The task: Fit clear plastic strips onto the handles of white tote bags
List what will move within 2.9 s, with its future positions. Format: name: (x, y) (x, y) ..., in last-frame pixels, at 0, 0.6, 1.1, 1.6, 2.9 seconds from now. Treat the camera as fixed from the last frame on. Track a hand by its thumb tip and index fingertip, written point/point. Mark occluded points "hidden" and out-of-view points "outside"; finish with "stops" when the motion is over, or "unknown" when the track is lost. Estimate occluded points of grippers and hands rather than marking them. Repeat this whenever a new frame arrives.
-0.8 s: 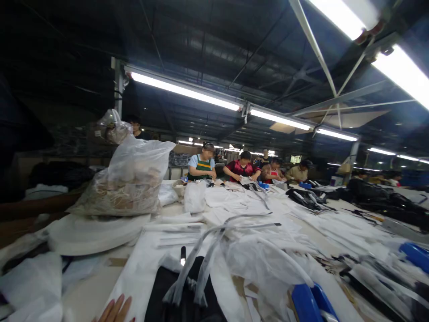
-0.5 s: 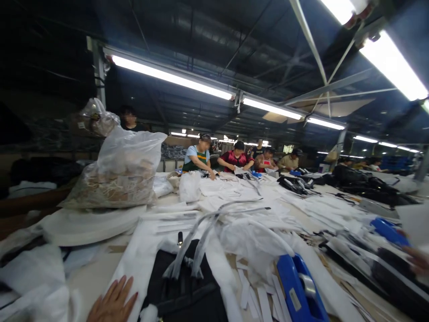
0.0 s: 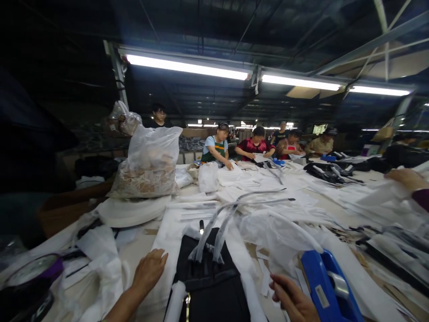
black bag: (208, 282) (208, 282) (206, 246) (210, 242) (202, 260)
clear plastic strap sleeve: (213, 219) (217, 212) (188, 198) (193, 204) (193, 210)
clear plastic strap sleeve: (229, 215) (231, 210) (220, 200) (217, 205) (213, 205)
left hand: (165, 255)/(166, 254) (212, 222)/(210, 227) (195, 219)/(191, 221) (201, 233)/(201, 229) (199, 268)/(201, 246)
right hand: (271, 286)/(268, 278) (223, 217)/(221, 220) (216, 216)/(216, 213) (215, 222)/(217, 219) (195, 243)/(202, 241)

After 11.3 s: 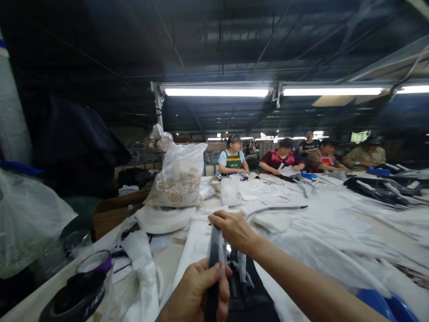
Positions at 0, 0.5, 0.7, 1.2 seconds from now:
clear plastic strap sleeve: (217, 241) (214, 227) stops
clear plastic strap sleeve: (253, 214) (253, 214) (254, 207) (259, 205)
left hand: (220, 261)/(225, 272) (190, 286)/(189, 278) (205, 271)/(208, 261) (246, 244)/(244, 246)
right hand: (217, 224)/(206, 218) (245, 254)/(247, 259) (238, 257)/(240, 261) (243, 267)/(238, 259)

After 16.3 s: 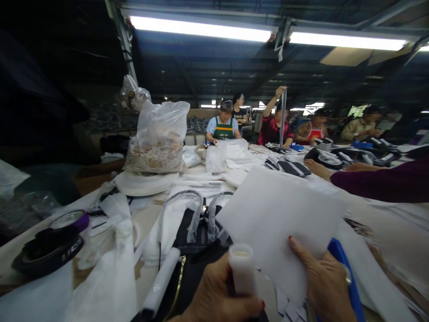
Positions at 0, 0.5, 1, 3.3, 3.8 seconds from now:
white foam sheet: (282, 224) (251, 240) (223, 255) (205, 277) hidden
small white foam roll: (161, 282) (155, 267) (139, 271) hidden hidden
small white foam roll: (243, 270) (216, 263) (216, 263) hidden hidden
left hand: (260, 301)/(252, 275) (168, 261)/(171, 251) (156, 257)/(158, 259) (205, 263)/(211, 266) unknown

